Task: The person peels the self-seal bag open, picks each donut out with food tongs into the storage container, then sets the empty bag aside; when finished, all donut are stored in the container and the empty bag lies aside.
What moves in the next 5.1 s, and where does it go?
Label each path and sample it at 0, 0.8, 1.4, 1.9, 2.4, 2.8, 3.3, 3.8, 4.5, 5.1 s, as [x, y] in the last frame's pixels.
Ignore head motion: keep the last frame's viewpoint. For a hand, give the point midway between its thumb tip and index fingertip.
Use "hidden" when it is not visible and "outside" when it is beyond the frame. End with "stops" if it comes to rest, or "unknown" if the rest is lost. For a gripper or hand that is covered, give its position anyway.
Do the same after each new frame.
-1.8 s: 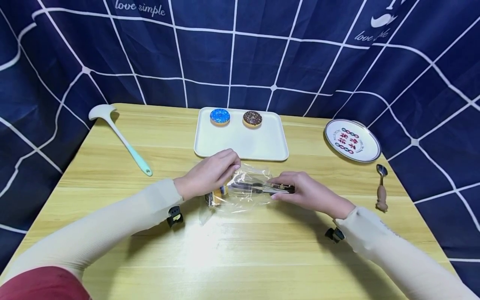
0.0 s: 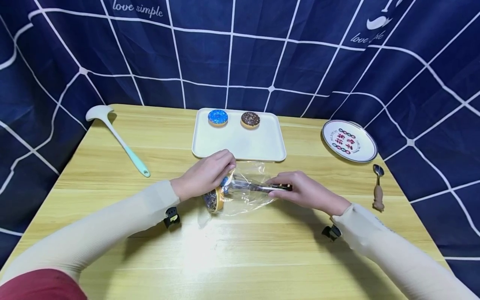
metal food tongs: [259, 187] [264, 187] [262, 187] [270, 188] [295, 191] [321, 184] [316, 162] [275, 149] [255, 151] [256, 148]
blue frosted donut: [227, 183] [229, 183] [228, 183] [231, 185] [253, 184] [277, 171] [271, 144] [234, 135] [217, 141] [218, 140]
right hand: [274, 191] [279, 188] [278, 190] [284, 191] [311, 193] [337, 187] [326, 162] [284, 149] [264, 151] [265, 148]

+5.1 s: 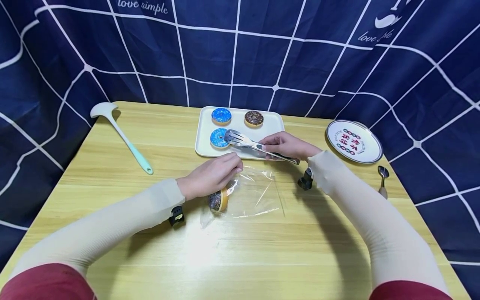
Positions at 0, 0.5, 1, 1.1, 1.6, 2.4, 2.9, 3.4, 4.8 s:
metal food tongs: [259, 148] [260, 146] [272, 138] [277, 140] [306, 156] [290, 181] [266, 186] [259, 187] [281, 184]
clear self-seal plastic bag: [245, 194] [244, 195] [243, 194] [243, 194] [242, 189] [238, 187] [238, 188] [237, 187] [224, 190]
chocolate sprinkled donut: [218, 201] [218, 201] [218, 201] [218, 201] [215, 197] [224, 197] [224, 197] [220, 196] [240, 187]
left hand: [247, 172] [247, 172] [245, 171] [245, 170] [242, 167] [240, 163] [242, 163] [242, 163] [232, 165]
right hand: [268, 147] [268, 145] [282, 139] [287, 139] [321, 158] [305, 182] [285, 187] [276, 187] [300, 183]

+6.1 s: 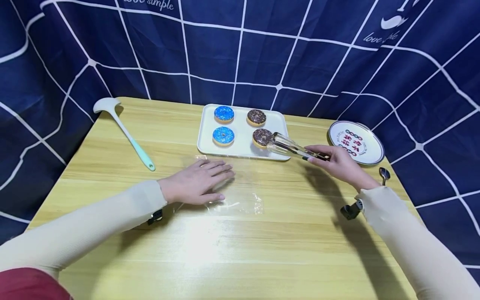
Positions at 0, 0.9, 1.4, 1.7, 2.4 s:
metal food tongs: [297, 150] [285, 150] [285, 150] [289, 149] [318, 151]
right hand: [315, 154] [302, 154] [301, 155] [306, 153] [333, 157]

